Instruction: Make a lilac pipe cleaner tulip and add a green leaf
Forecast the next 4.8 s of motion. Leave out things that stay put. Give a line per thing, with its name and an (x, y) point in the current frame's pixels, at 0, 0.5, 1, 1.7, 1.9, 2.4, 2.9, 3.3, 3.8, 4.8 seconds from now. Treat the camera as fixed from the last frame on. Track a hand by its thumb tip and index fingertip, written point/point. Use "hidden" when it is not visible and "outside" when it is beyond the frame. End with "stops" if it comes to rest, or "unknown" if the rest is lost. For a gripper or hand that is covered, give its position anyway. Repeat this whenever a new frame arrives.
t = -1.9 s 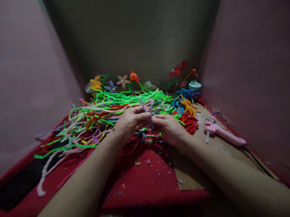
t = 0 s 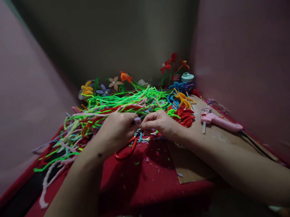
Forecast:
lilac pipe cleaner petal: (138, 122) (141, 115) (142, 114) (138, 113) (137, 113) (142, 123) (140, 120) (140, 122) (143, 124) (144, 122)
left hand: (139, 126)/(139, 129) (142, 112)/(139, 118) (143, 116)/(139, 122) (137, 112)/(138, 114) (136, 115)/(134, 121) (138, 115)/(137, 121) (139, 114)/(136, 121) (140, 115)/(138, 120) (142, 116)/(141, 121) (146, 119)/(142, 119)
right hand: (142, 127)/(144, 131) (145, 117)/(144, 121) (144, 120)/(145, 126) (141, 118)/(143, 126) (144, 117)/(139, 114) (141, 122)/(143, 126) (139, 129)/(138, 120) (142, 122)/(139, 121) (142, 117)/(143, 123) (142, 118)/(146, 121)

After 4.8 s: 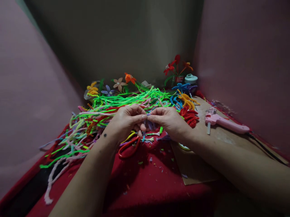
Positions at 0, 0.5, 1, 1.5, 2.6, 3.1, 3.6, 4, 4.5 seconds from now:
lilac pipe cleaner petal: (149, 121) (148, 123) (150, 120) (148, 122) (151, 114) (155, 109) (156, 112) stops
left hand: (151, 117)/(147, 117) (149, 116)/(147, 114) (152, 116)/(148, 119) (149, 119)/(147, 120) (151, 113)/(147, 118) (155, 119)/(150, 123) (157, 121)/(156, 112) (152, 114)/(153, 112) (152, 117)/(152, 118)
right hand: (146, 117)/(150, 120) (147, 116)/(147, 118) (147, 122)/(149, 115) (148, 126)/(147, 132) (147, 117)/(147, 118) (150, 114)/(151, 113) (154, 107)/(155, 109) (153, 113)/(154, 112) (156, 120)/(153, 116)

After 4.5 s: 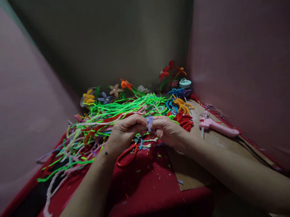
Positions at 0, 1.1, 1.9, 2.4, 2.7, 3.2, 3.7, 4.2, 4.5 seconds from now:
lilac pipe cleaner petal: (150, 123) (147, 129) (150, 126) (147, 125) (147, 122) (150, 120) stops
left hand: (148, 128)/(148, 129) (145, 134)/(149, 131) (147, 134)/(154, 124) (153, 131)/(149, 123) (151, 130)/(150, 124) (153, 127)/(150, 124) (142, 131)/(145, 132) (151, 127)/(146, 130) (149, 125)/(145, 128)
right hand: (151, 130)/(149, 126) (151, 136)/(148, 136) (151, 133)/(150, 133) (146, 132)/(148, 131) (145, 127)/(149, 128) (149, 120)/(150, 120) (149, 122)/(151, 123) (147, 123)/(151, 126) (147, 127)/(149, 128)

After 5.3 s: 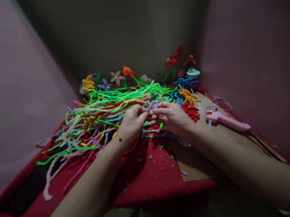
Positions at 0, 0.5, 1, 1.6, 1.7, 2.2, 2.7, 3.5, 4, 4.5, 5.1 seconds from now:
lilac pipe cleaner petal: (152, 107) (153, 108) (153, 107) (154, 106) (154, 105) (150, 107) (147, 110) (144, 113) (145, 113) (149, 114) (148, 110)
left hand: (150, 114)/(149, 115) (154, 115)/(150, 117) (155, 113)/(153, 113) (153, 111)/(152, 113) (152, 111)/(151, 114) (152, 112)/(152, 108) (151, 110)/(149, 113) (149, 114)/(144, 115) (149, 114)/(144, 119) (152, 112)/(148, 112) (153, 113)/(150, 115)
right hand: (153, 112)/(154, 110) (150, 112)/(156, 112) (155, 107)/(156, 112) (152, 112)/(153, 113) (151, 111)/(152, 113) (149, 114)/(153, 120) (147, 116)/(151, 123) (147, 121)/(149, 125) (148, 119)/(149, 125) (147, 119)/(150, 125) (146, 115)/(154, 121)

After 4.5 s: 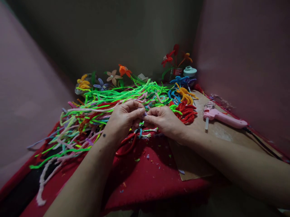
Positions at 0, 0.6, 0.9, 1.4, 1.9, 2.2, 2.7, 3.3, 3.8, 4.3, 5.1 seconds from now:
left hand: (148, 110)/(143, 111) (149, 111)/(145, 114) (147, 113)/(142, 114) (143, 119)/(144, 118) (144, 116)/(147, 107) (145, 116)/(147, 105) (146, 117)/(145, 106) (145, 118)/(146, 108) (144, 118)/(143, 112) (143, 119)/(145, 114) (145, 117)/(144, 106)
right hand: (143, 118)/(146, 124) (141, 114)/(150, 120) (142, 116)/(149, 120) (143, 118)/(148, 122) (144, 118)/(147, 121) (144, 119)/(148, 123) (144, 119)/(148, 124) (142, 124)/(147, 127) (142, 121)/(147, 124) (144, 121)/(149, 126) (141, 123)/(147, 127)

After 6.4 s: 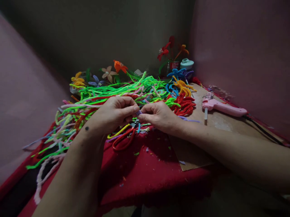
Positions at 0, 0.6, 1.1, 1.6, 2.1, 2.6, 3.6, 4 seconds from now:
lilac pipe cleaner petal: (139, 113) (141, 111) (147, 95) (144, 102) (141, 102) (136, 114) (135, 113) (132, 114)
left hand: (142, 110)/(137, 114) (143, 108)/(140, 110) (150, 108)/(144, 103) (147, 117)/(146, 110) (144, 110)/(146, 107) (138, 113)/(143, 109) (140, 115)/(140, 119) (137, 116)/(137, 121)
right hand: (138, 117)/(141, 122) (139, 116)/(141, 122) (144, 100)/(145, 103) (136, 111)/(142, 114) (136, 110)/(143, 116) (131, 125)/(137, 129) (136, 124)/(139, 126) (133, 125)/(136, 130)

